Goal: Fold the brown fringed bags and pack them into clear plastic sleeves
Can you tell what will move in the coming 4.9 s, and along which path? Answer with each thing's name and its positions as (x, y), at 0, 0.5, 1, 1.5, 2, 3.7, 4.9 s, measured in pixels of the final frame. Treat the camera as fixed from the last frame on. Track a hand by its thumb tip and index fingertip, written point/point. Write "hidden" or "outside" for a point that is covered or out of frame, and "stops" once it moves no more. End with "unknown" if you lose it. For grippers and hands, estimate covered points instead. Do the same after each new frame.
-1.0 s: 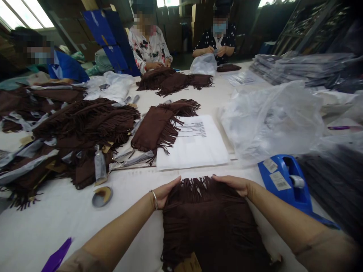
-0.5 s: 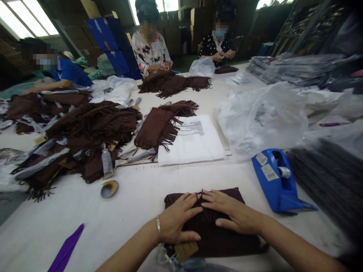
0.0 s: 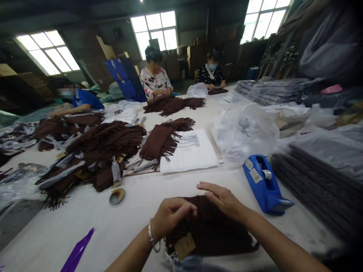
brown fringed bag: (209, 225) (201, 212) (197, 205) (197, 205) hidden (212, 227) (216, 234)
clear plastic sleeve: (189, 151) (189, 150) (190, 149) (191, 149) (190, 148) (202, 174) (208, 220)
left hand: (190, 204)/(196, 213) (188, 168)/(190, 170) (189, 162)/(187, 163) (188, 159)/(188, 161) (189, 156)/(186, 158) (180, 179)/(182, 179) (161, 255)/(167, 249)
right hand: (209, 200)/(199, 195) (202, 221)/(192, 205) (192, 160)/(192, 164) (191, 155)/(191, 158) (191, 154)/(193, 160) (231, 193)/(226, 194) (256, 249)/(251, 238)

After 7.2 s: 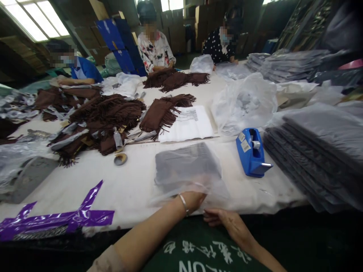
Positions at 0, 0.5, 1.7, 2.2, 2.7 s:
brown fringed bag: (187, 166) (185, 166) hidden (183, 159) (184, 158)
left hand: (203, 197)/(207, 194) (151, 198)/(158, 185) unknown
right hand: (218, 210)/(205, 209) (171, 188)/(165, 181) (225, 187)/(220, 176) (227, 191)/(221, 178) (226, 200)/(217, 190)

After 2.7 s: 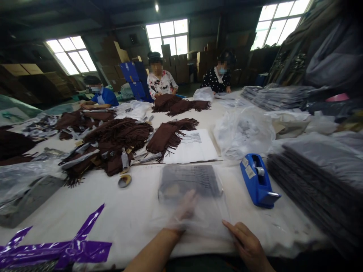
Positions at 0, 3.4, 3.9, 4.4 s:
left hand: (197, 204)/(201, 197) (167, 231)/(173, 224) (165, 222)/(171, 215) (164, 226)/(170, 219)
right hand: (236, 236)/(225, 222) (191, 199)/(188, 189) unknown

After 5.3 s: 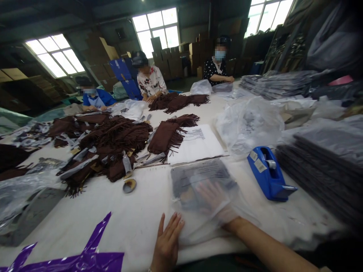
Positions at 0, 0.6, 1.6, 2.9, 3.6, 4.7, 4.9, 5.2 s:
brown fringed bag: (202, 184) (202, 182) (202, 182) (205, 203) (205, 203) (207, 206) stops
clear plastic sleeve: (205, 198) (206, 201) (205, 191) (210, 207) stops
piece of clear tape: hidden hidden hidden (285, 178) (289, 186) (219, 196) (219, 183) (184, 201)
left hand: (171, 237)/(184, 223) (171, 235)/(192, 218) (168, 215)/(173, 211) (202, 204)/(197, 204) (202, 203)/(197, 204) (200, 204)/(198, 206) (195, 206)/(193, 204) (180, 206)/(178, 210)
right hand: (201, 200)/(197, 186) (246, 248)/(234, 229) (252, 209)/(242, 204) (297, 178)/(287, 178) (297, 185)/(299, 175) (222, 195)/(214, 173) (220, 186)/(216, 177) (190, 200)/(195, 204)

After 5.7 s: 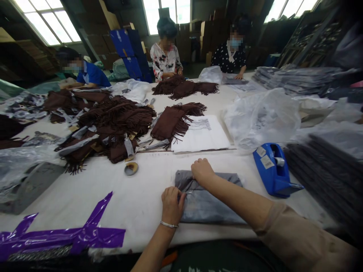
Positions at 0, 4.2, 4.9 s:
brown fringed bag: hidden (132, 123) (152, 120)
left hand: (183, 193)/(182, 197) (140, 138)/(140, 136) (137, 100)/(139, 104)

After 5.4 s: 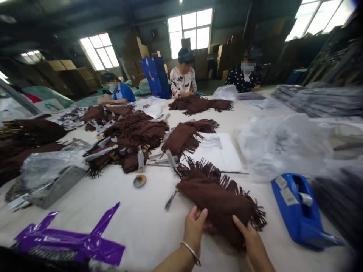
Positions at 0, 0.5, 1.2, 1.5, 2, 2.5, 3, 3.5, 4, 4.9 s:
brown fringed bag: (218, 202) (226, 217) (224, 219) (225, 219) (226, 218) (225, 221) (228, 221) (228, 219) (225, 223) (227, 222)
left hand: (209, 212)/(206, 204) (210, 235)/(210, 238) (190, 247)/(195, 242) (173, 216)/(177, 212) (158, 206)/(162, 206) (178, 241)/(175, 234) (198, 236)/(199, 245) (179, 217)/(181, 223) (185, 204)/(198, 201) (207, 229)/(207, 205)
right hand: (235, 219)/(233, 211) (259, 228)/(267, 209) (198, 243)/(194, 221) (208, 239)/(194, 224) (209, 241)/(194, 226) (209, 242)/(195, 227) (196, 253)/(195, 227) (209, 238)/(197, 225) (218, 249)/(201, 232) (205, 256)/(196, 247)

